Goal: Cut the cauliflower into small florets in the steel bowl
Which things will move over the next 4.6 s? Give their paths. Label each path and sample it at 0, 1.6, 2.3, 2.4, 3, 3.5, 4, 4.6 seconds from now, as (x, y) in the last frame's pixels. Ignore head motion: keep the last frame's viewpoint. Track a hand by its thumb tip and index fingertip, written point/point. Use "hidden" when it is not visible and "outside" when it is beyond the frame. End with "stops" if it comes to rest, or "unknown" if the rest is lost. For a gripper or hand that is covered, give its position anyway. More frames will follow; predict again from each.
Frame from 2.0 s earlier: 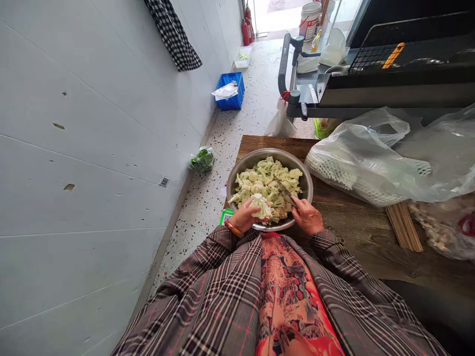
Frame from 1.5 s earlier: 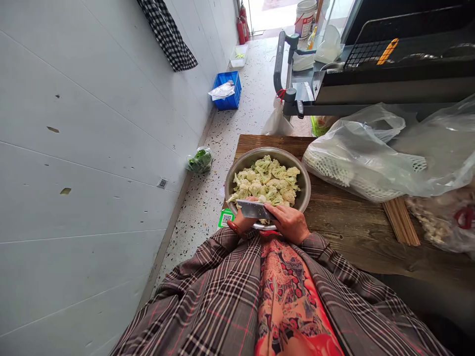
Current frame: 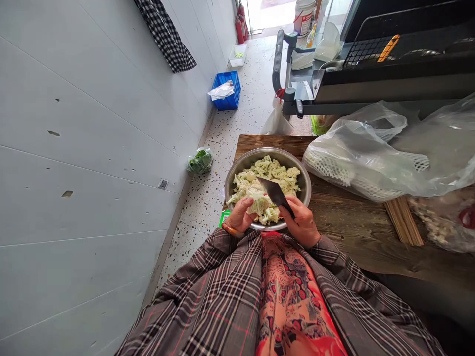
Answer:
cleaver with wooden handle: (275, 194) (269, 204) (269, 203) (277, 197) (268, 206) (292, 190) (285, 192) (272, 204)
cauliflower piece: (258, 202) (258, 201) (256, 200) (257, 200) (254, 203) (250, 209) (252, 209) (260, 207)
left hand: (254, 198)/(262, 195) (268, 207)/(259, 190) (267, 206)/(261, 193) (266, 207)/(260, 195) (268, 210)/(264, 200) (247, 197)/(253, 196) (257, 208)/(260, 197) (266, 211)/(261, 201)
right hand: (282, 209)/(275, 207) (272, 214)/(265, 200) (270, 213)/(264, 209) (273, 209)/(273, 218) (269, 216)/(266, 218) (284, 198)/(281, 199) (284, 199)/(279, 192) (273, 212)/(262, 204)

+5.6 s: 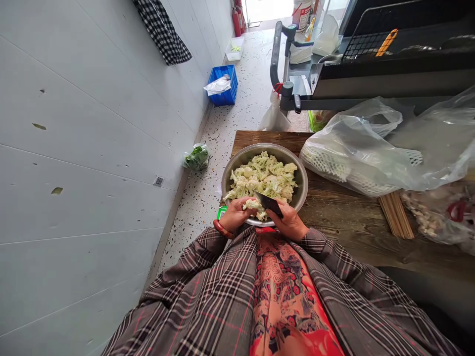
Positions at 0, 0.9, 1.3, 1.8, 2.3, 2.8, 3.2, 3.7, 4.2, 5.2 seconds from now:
cleaver with wooden handle: (269, 204) (269, 201) (269, 202) (258, 200) (279, 181) (291, 176) (295, 177) (298, 176) (290, 181) (289, 183)
cauliflower piece: (252, 206) (254, 209) (257, 200) (252, 199) (237, 172) hidden hidden hidden hidden hidden
cauliflower piece with pale stalk: hidden hidden hidden hidden hidden hidden (260, 152) (257, 166) (261, 189) (262, 191)
left hand: (260, 210)/(260, 206) (262, 213)/(263, 208) (267, 208)/(263, 194) (262, 205)/(259, 197) (244, 172)/(242, 169) (264, 164)/(263, 158) (259, 154)/(260, 150) (253, 164)/(252, 157) (253, 187)/(256, 185) (254, 186)/(251, 194)
right hand: (267, 212)/(262, 209) (267, 211)/(265, 214) (266, 206)/(260, 198) (259, 207)/(254, 196) (272, 187)/(271, 189) (282, 177)/(279, 178) (287, 178)/(282, 179) (289, 182)/(284, 185) (276, 190)/(277, 191) (274, 195)/(276, 192)

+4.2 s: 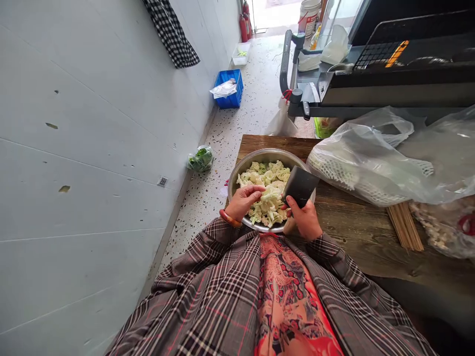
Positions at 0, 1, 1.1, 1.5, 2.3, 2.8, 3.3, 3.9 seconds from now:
cleaver with wooden handle: (300, 187) (299, 189) (299, 189) (299, 188) (307, 188) (298, 189) (273, 209) (274, 207)
cauliflower piece with pale stalk: (271, 194) (272, 197) (274, 198) (277, 202) (285, 192) (277, 195) (271, 199) (265, 203)
left hand: (263, 192)/(265, 190) (264, 191)/(260, 199) (269, 193)/(263, 202) (276, 204)/(272, 203) (280, 201)/(279, 203) (274, 205)/(283, 190) unknown

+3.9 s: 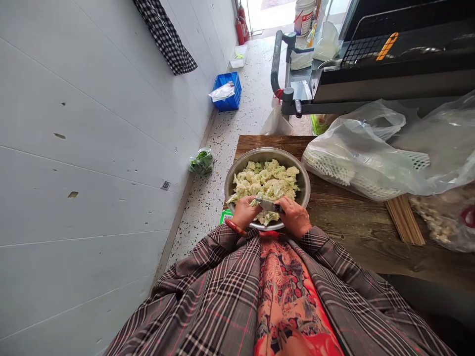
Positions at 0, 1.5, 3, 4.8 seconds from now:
cleaver with wooden handle: (267, 205) (284, 193) (295, 182) (268, 197)
cauliflower piece with pale stalk: (258, 201) (259, 198) (251, 193) hidden
left hand: (264, 204)/(262, 206) (261, 203)/(264, 196) (256, 203)/(250, 179) unknown
right hand: (280, 207)/(273, 206) (281, 201)/(278, 199) (288, 191)/(285, 197) (269, 208)/(264, 203)

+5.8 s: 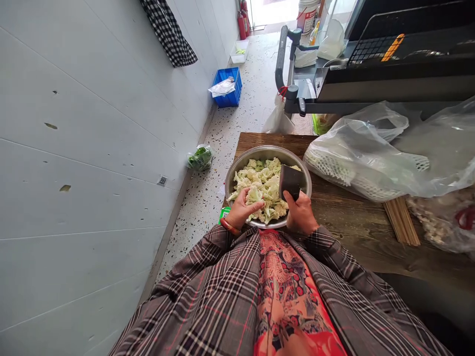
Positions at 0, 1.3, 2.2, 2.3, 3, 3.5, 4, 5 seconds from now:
cleaver with wooden handle: (290, 183) (271, 211) (275, 199) (280, 197) (294, 184) (277, 198) (278, 197) (269, 197)
cauliflower piece with pale stalk: (254, 197) (260, 204) (262, 202) (264, 201) (257, 198) (255, 188) (256, 189) (258, 194)
left hand: (263, 204)/(257, 191) (269, 218)/(268, 201) (270, 211)/(270, 196) (271, 211)/(272, 195) (262, 200)/(260, 195) (256, 191)/(254, 180) (260, 192)/(256, 181) (260, 200)/(257, 189)
right hand: (286, 193)/(284, 197) (271, 220)/(261, 209) (275, 210)/(271, 208) (278, 207)/(276, 208) (290, 194)/(290, 196) (278, 208)/(279, 212) (277, 209)/(279, 215) (271, 207)/(266, 197)

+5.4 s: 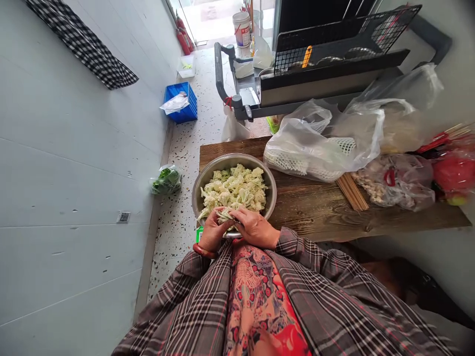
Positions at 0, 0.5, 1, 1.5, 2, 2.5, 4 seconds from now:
cleaver with wooden handle: (236, 218) (237, 213) (252, 195) (266, 193) (267, 189) (252, 186) (253, 200)
cauliflower piece: hidden hidden hidden (238, 169) (232, 166) (229, 189) (237, 214)
left hand: (234, 221)/(226, 210) (236, 218)/(232, 208) (216, 189)/(213, 185) (239, 170)/(238, 170) (228, 165)/(226, 165) (225, 193)/(224, 180) (241, 220)/(239, 214)
right hand: (236, 225)/(228, 217) (239, 220)/(231, 211) (251, 203)/(250, 204) (261, 202)/(260, 204) (262, 196)/(261, 198) (246, 195)/(245, 199) (255, 205)/(254, 207)

